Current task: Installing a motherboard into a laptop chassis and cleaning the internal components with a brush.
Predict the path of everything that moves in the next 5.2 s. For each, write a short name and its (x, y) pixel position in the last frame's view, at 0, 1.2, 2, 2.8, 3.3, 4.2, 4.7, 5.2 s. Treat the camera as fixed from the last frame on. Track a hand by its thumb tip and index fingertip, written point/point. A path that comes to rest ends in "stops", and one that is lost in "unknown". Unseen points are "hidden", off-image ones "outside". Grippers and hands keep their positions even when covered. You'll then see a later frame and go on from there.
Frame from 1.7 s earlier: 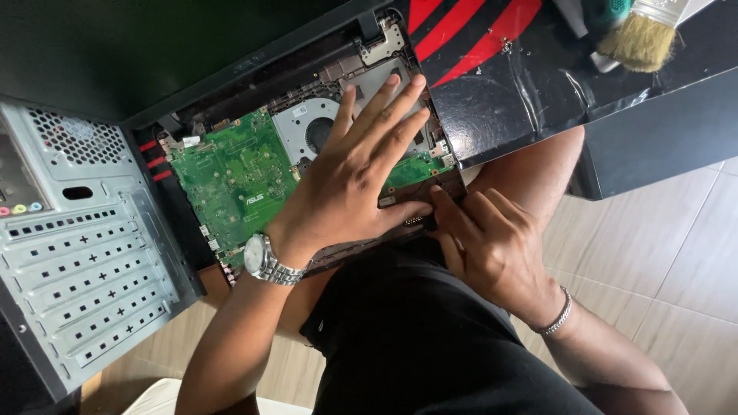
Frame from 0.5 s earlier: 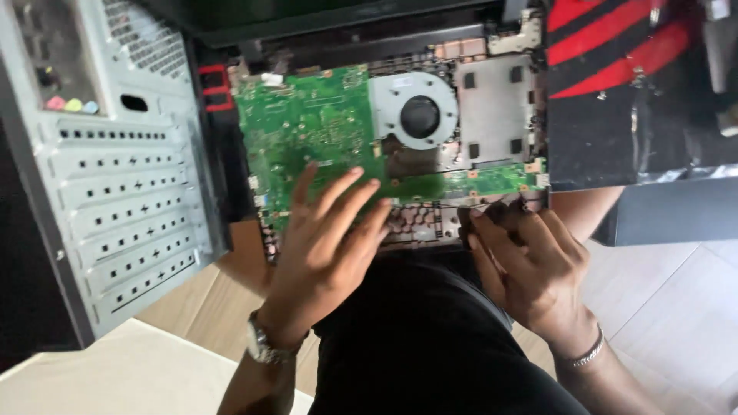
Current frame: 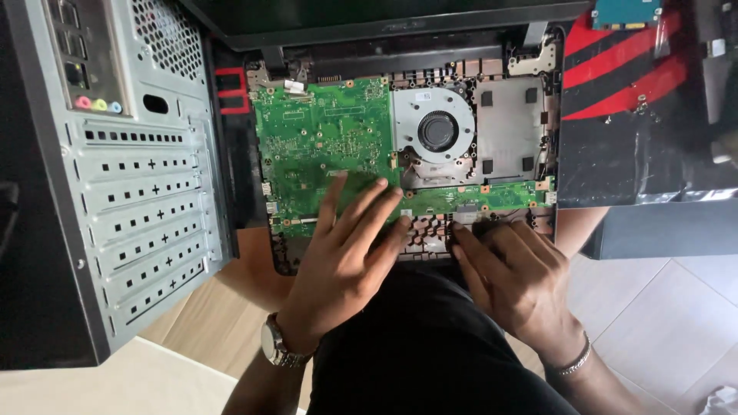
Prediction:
paintbrush with red-tipped wooden handle: (728, 148) hidden outside (684, 175) (345, 205) (308, 185) (293, 130) (344, 116)
left hand: (398, 243)/(406, 223) (360, 219)/(335, 171) (365, 217)/(351, 168) (324, 227)/(287, 194) (314, 222)/(240, 170) (325, 226)/(226, 167) (327, 224)/(226, 169) (323, 224)/(263, 167)
right hand: (462, 244)/(456, 228) (458, 246)/(455, 232) outside (636, 190)/(666, 137) (364, 167)/(324, 149) (276, 188)/(264, 188) (270, 163)/(245, 148) (330, 164)/(305, 155)

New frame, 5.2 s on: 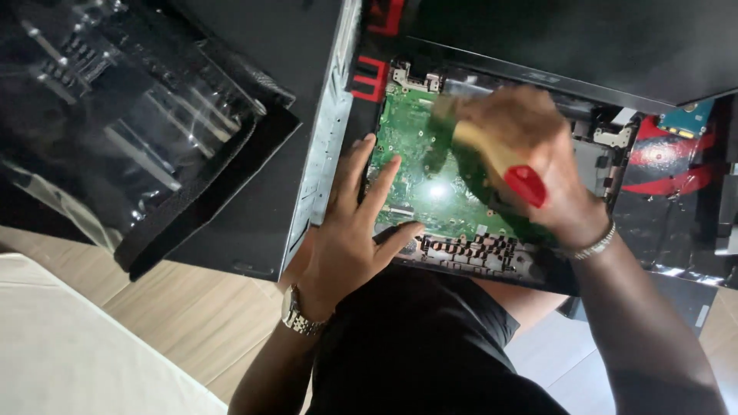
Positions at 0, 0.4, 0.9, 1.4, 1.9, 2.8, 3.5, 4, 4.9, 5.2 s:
paintbrush with red-tipped wooden handle: (482, 144) (499, 225) (496, 246) (567, 278) (522, 311) (541, 246) (560, 193) (573, 194) (492, 186) (507, 169)
left hand: (423, 227)/(399, 160) (422, 231)/(400, 162) (423, 233)/(403, 165) (446, 236)/(463, 195) (478, 237)/(455, 207) (462, 246)/(468, 195) (453, 245)/(459, 190) (452, 242)/(459, 189) (430, 249)/(396, 186) (430, 249)/(396, 187)
right hand: (455, 178)/(441, 163) (491, 230)/(464, 199) (487, 250)/(465, 219) (533, 264)/(547, 242) (517, 278)/(526, 261) (546, 246)/(525, 205) (540, 194)/(550, 167) (535, 196)/(542, 176) (484, 188)/(474, 166) (490, 193)/(475, 169)

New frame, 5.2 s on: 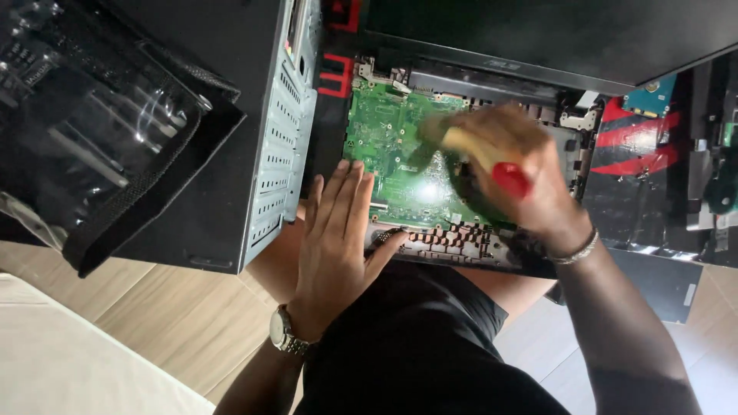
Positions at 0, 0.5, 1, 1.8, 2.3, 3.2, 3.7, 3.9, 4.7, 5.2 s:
paintbrush with red-tipped wooden handle: (470, 148) (486, 182) (442, 223) (402, 221) (389, 114) (419, 180) (416, 209) (396, 236) (408, 253) (461, 258)
left hand: (405, 233)/(366, 173) (407, 232)/(370, 181) (403, 233)/(363, 183) (400, 235)/(333, 166) (405, 233)/(331, 163) (405, 230)/(350, 162) (404, 267)/(365, 169) (389, 248)/(368, 170) (372, 239)/(366, 170) (367, 234)/(362, 166)
right hand: (458, 173)/(440, 149) (468, 192)/(474, 174) (438, 218)/(407, 188) (393, 218)/(364, 206) (372, 143)/(353, 134) (409, 189)/(388, 173) (409, 215)/(388, 204) (403, 233)/(366, 232) (431, 250)/(395, 249) (487, 260)/(445, 247)

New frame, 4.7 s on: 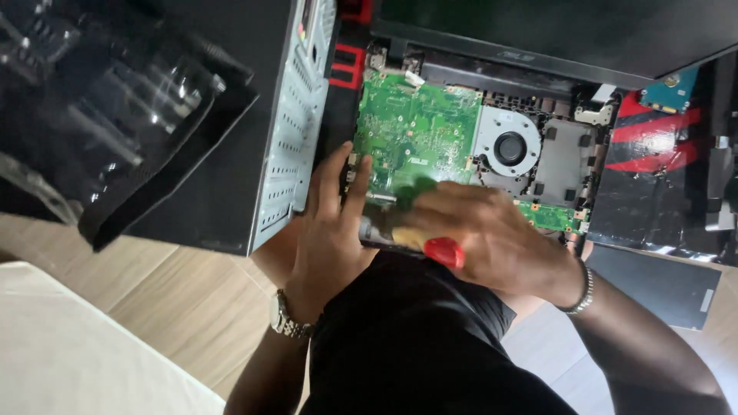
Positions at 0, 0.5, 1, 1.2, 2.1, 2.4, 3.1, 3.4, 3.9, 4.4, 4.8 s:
paintbrush with red-tipped wooden handle: (413, 239) (466, 245) (502, 270) (528, 260) (606, 278) (595, 273) (556, 97) (417, 77) (521, 101) (580, 168) (604, 150)
left hand: (377, 226)/(370, 156) (372, 221)/(367, 152) (381, 223)/(369, 153) (383, 223)/(367, 154) (384, 230)/(367, 155) (377, 236)/(367, 156) (353, 224)/(363, 155) (355, 228)/(363, 154) (350, 222)/(361, 154) (351, 226)/(364, 155) (360, 228)/(363, 157)
right hand: (436, 236)/(399, 234) (493, 248)/(450, 234) (505, 261)/(480, 239) (535, 257)/(495, 235) (596, 285)/(563, 246) (595, 289)/(558, 258) (571, 111)/(566, 102) (419, 83)/(417, 65) (538, 97)/(550, 97) (598, 160)/(594, 167) (571, 181)/(556, 168)

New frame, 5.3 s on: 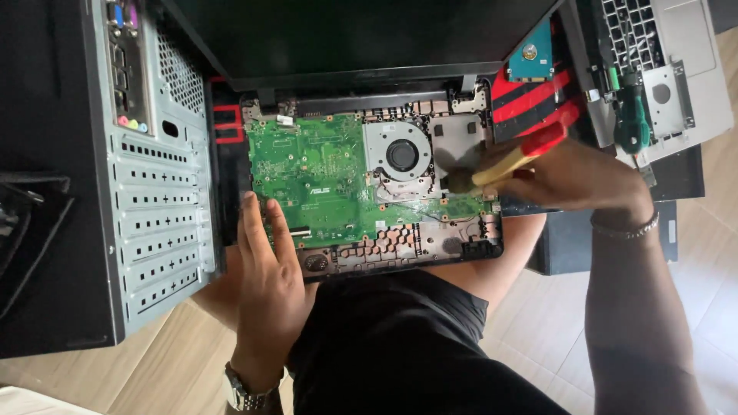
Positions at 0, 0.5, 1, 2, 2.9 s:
paintbrush with red-tipped wooden handle: (503, 165) (697, 173) (717, 168) (662, 133) (735, 177)
left hand: (298, 264)/(270, 201) (327, 279)/(277, 203) (402, 273)/(388, 205) (422, 270)/(412, 213) (538, 317)/(555, 276)
right hand: (501, 177)/(499, 171) (678, 180)/(689, 175) (685, 170)/(693, 170) (666, 152)/(672, 137) (683, 164)/(722, 156)

